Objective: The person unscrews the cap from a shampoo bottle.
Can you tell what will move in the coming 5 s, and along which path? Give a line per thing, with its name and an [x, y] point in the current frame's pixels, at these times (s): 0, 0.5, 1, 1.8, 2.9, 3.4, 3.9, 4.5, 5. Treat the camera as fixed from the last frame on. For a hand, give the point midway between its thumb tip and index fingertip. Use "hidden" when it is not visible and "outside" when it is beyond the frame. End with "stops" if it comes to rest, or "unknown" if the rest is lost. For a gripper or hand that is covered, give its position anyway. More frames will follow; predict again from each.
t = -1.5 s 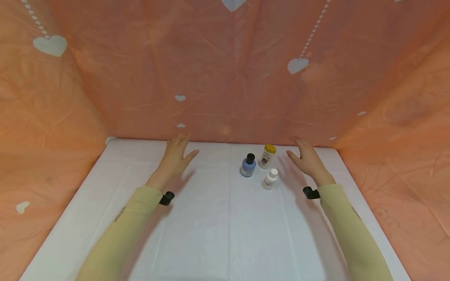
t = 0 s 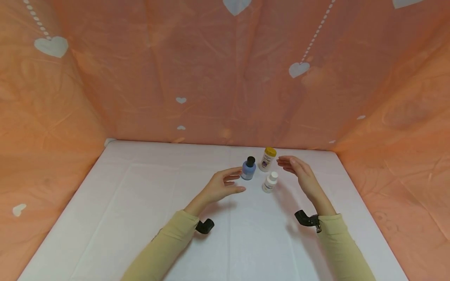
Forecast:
small white bottle: [270, 184] [270, 184] [270, 183] [269, 184] [258, 187] [245, 185] [234, 180] [227, 177] [224, 177]
white bottle cap: [274, 176] [274, 176] [274, 176] [274, 177] [262, 180] [250, 178] [240, 172] [233, 168] [231, 168]
left hand: [240, 179] [254, 186] [263, 184] [267, 184] [258, 188] [245, 186] [233, 181] [226, 177] [223, 178]
right hand: [282, 159] [279, 165] [276, 169] [270, 177] [259, 180] [247, 178] [237, 174] [229, 169] [226, 169]

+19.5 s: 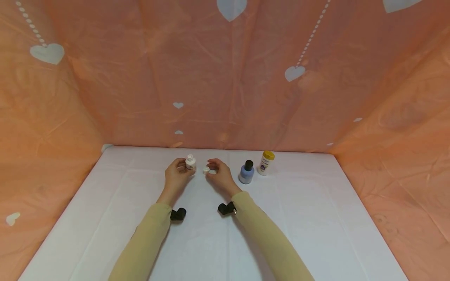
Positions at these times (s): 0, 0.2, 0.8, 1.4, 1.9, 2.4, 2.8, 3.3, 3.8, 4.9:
left hand: [188, 166] [185, 170] [196, 179] [212, 181] [224, 177] [233, 177] [238, 177] [241, 175] [244, 173] [241, 177]
right hand: [204, 168] [206, 169] [214, 180] [239, 184] [254, 176] [256, 172] [253, 170] [249, 168] [247, 166] [241, 168]

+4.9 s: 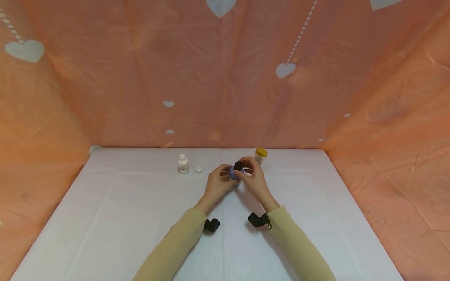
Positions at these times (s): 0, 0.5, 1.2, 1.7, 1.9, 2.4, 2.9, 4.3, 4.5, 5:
blue bottle with black cap: [236, 172] [233, 177] [229, 184] [227, 185] stops
left hand: [234, 175] [231, 179] [229, 187] [227, 186] [226, 186] [224, 185] stops
right hand: [235, 166] [232, 171] [231, 176] [228, 177] stops

